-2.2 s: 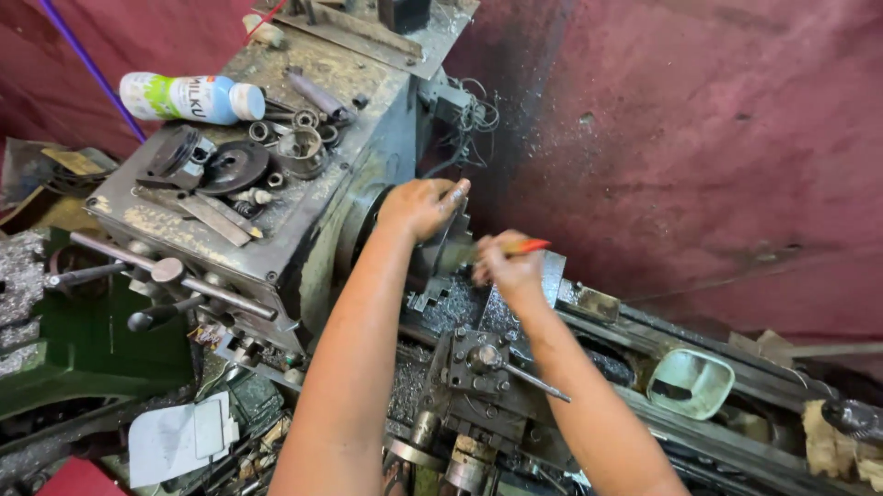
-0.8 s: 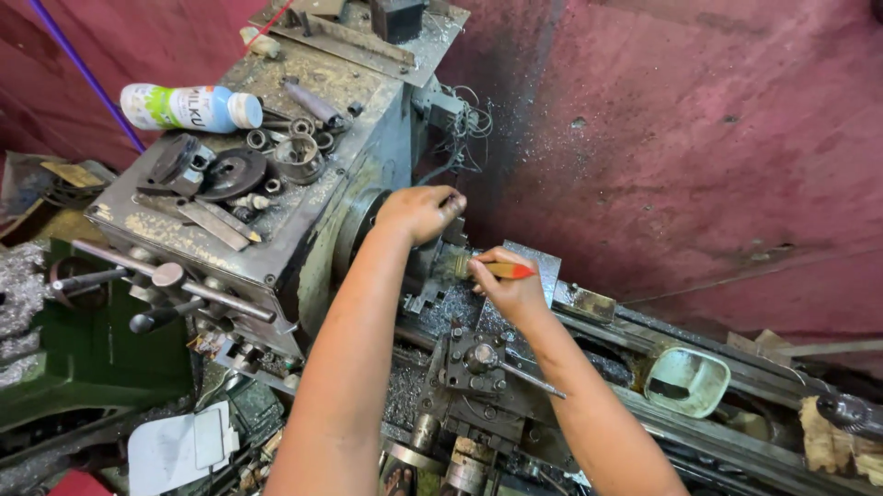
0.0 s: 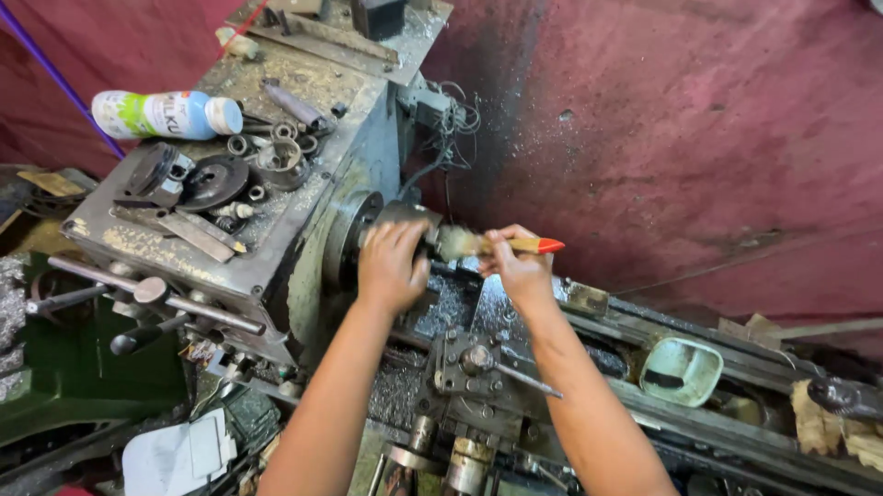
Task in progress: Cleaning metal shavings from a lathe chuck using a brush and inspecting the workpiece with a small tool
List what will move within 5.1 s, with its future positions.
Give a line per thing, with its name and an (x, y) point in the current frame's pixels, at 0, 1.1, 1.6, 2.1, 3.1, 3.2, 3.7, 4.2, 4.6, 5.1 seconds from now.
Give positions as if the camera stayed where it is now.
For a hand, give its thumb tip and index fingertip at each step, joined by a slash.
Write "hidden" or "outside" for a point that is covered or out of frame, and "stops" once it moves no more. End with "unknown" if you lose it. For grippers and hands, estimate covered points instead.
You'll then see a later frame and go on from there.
wooden brush with red tip: (499, 245) (483, 271) (446, 316) (480, 264) (476, 264) (485, 246) (478, 245) (475, 220) (463, 235) (482, 250)
left hand: (424, 262)/(427, 225) (434, 178)/(455, 202) (439, 166)/(467, 206) (438, 168)/(462, 197) (430, 172)/(453, 195) (431, 173)/(452, 196) (430, 172)/(452, 196) (429, 173)/(443, 192) (424, 169)/(452, 189) (434, 172)/(453, 196)
right hand: (488, 235)/(483, 242) (462, 269)/(460, 263) (426, 325)/(429, 324) (469, 264)/(464, 263) (463, 257)/(462, 259) (475, 238)/(471, 233) (464, 241)/(463, 236) (462, 218)/(460, 207) (448, 238)/(443, 226) (466, 244)/(466, 240)

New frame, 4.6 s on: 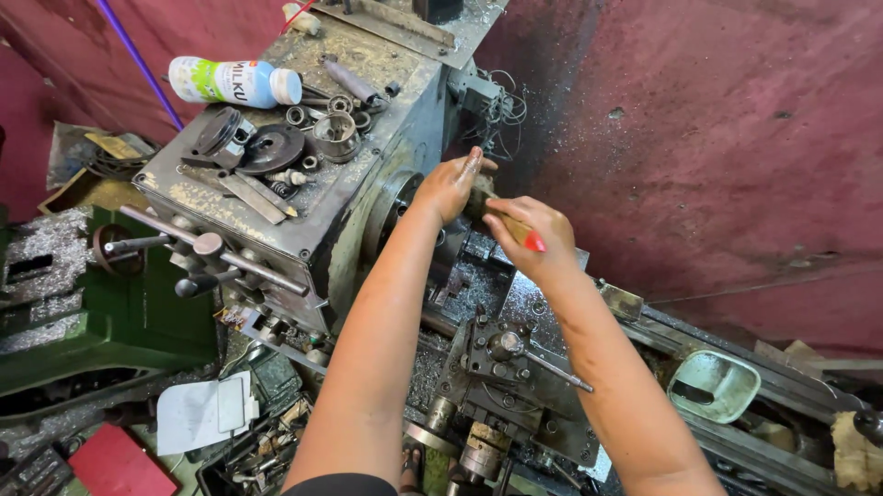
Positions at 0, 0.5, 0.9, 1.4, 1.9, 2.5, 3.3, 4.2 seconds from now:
wooden brush with red tip: (505, 218) (522, 235) (509, 265) (494, 274) (490, 281) (509, 264) (507, 253) (519, 262)
left hand: (473, 148)/(497, 172) (483, 151)/(498, 178) (493, 156)/(496, 188) stops
right hand: (490, 219)/(486, 206) (506, 227)/(507, 223) (492, 261)/(492, 259) (471, 269)/(475, 269) (465, 287)/(466, 284) (496, 261)/(496, 256) (488, 254)/(485, 240) (500, 260)/(497, 254)

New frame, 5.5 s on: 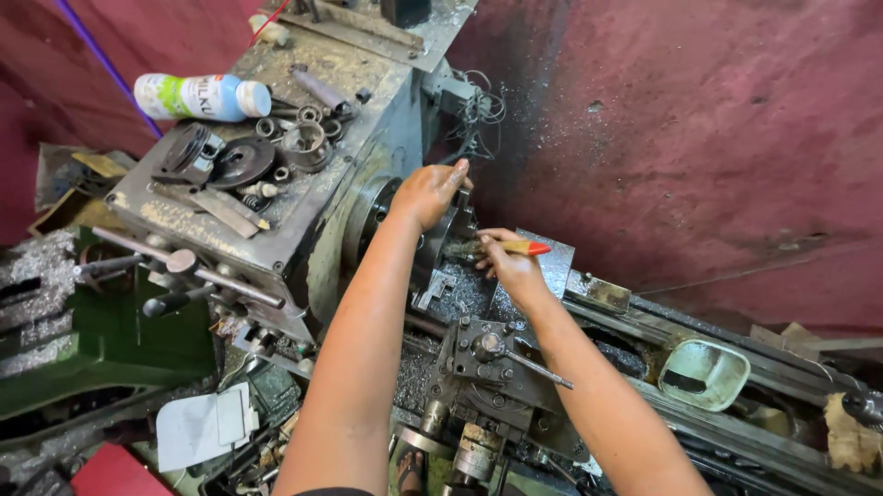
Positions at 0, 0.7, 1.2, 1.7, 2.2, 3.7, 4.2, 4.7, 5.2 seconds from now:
wooden brush with red tip: (497, 248) (494, 257) (495, 261) (494, 267) (490, 273) (528, 202) (520, 208) (515, 231) (500, 247)
left hand: (465, 160)/(469, 190) (478, 181)/(468, 195) (452, 241)/(446, 228) (426, 293)/(425, 291) (411, 215)/(413, 206) (456, 194)/(444, 186) (471, 175)/(457, 196) stops
right hand: (484, 238)/(476, 234) (479, 255)/(477, 256) (482, 261)/(479, 248) (477, 264)/(473, 263) (472, 273)/(463, 269) (517, 194)/(514, 182) (509, 199)/(505, 198) (507, 226)/(500, 227) (498, 241)/(488, 239)

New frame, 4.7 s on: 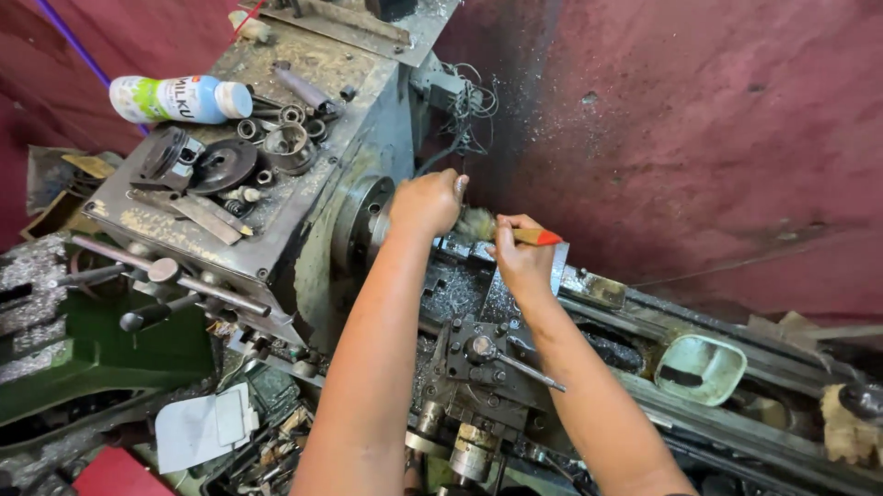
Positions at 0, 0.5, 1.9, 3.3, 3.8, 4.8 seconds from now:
wooden brush with red tip: (508, 231) (494, 247) (485, 257) (506, 242) (498, 252) (488, 254)
left hand: (464, 178)/(454, 192) (463, 177)/(455, 194) (463, 178)/(455, 195) (431, 278)/(428, 253) (430, 300)/(394, 275) (419, 289)/(395, 270)
right hand: (500, 226)/(493, 227) (491, 241)/(482, 239) (474, 256)/(474, 256) (493, 230)/(488, 232) (483, 243)/(476, 245) (473, 256)/(466, 238)

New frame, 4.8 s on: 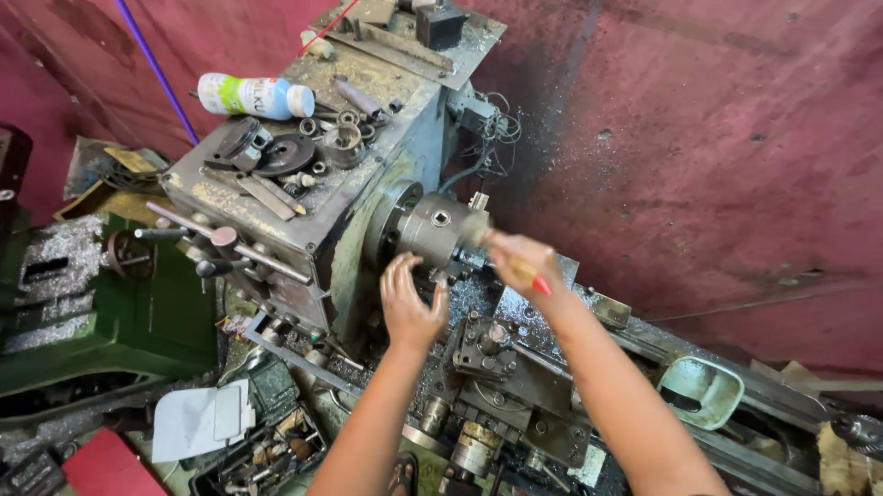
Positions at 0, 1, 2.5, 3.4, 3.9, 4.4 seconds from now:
wooden brush with red tip: (505, 255) (510, 226) (533, 204) (511, 225) (527, 233) (515, 239)
left hand: (440, 282)/(420, 263) (462, 220)/(450, 201) (468, 224)/(453, 206) (463, 238)/(463, 208) (447, 280)/(446, 259) (483, 235)/(460, 220)
right hand: (491, 256)/(486, 239) (502, 217)/(491, 216) (522, 193)/(523, 185) (499, 217)/(492, 208) (514, 221)/(509, 210) (499, 234)/(491, 234)

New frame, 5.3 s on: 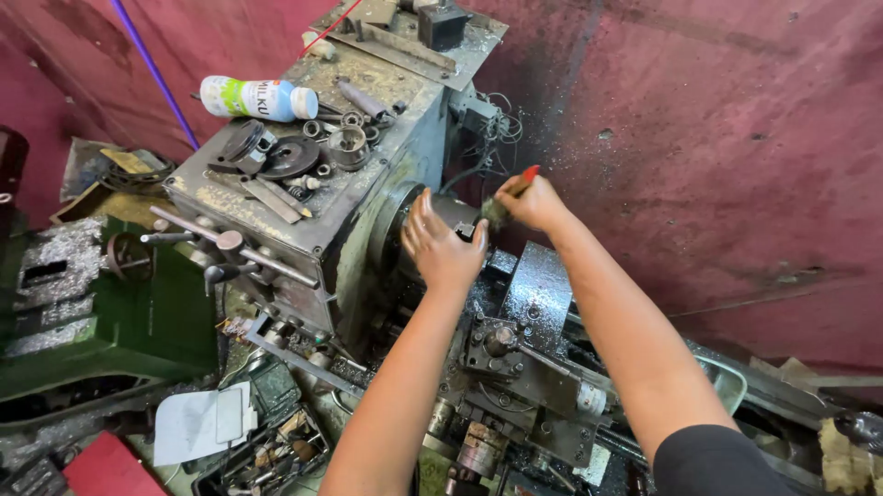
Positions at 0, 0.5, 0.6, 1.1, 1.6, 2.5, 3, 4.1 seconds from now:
wooden brush with red tip: (510, 194) (519, 213) (526, 221) (505, 268) (501, 247) (532, 216) (508, 247) (506, 266)
left hand: (482, 226)/(425, 192) (472, 235)/(442, 215) (464, 243)/(437, 228) (445, 290)/(426, 277) (454, 230)/(451, 208) (476, 194)/(480, 198) (475, 193)/(482, 198) (468, 180)/(481, 200)
right hand: (497, 195)/(497, 190) (506, 208)/(505, 203) (514, 214)/(514, 211) (487, 258)/(474, 251) (490, 241)/(493, 235) (512, 207)/(505, 207) (487, 246)/(478, 251) (485, 258)/(476, 262)

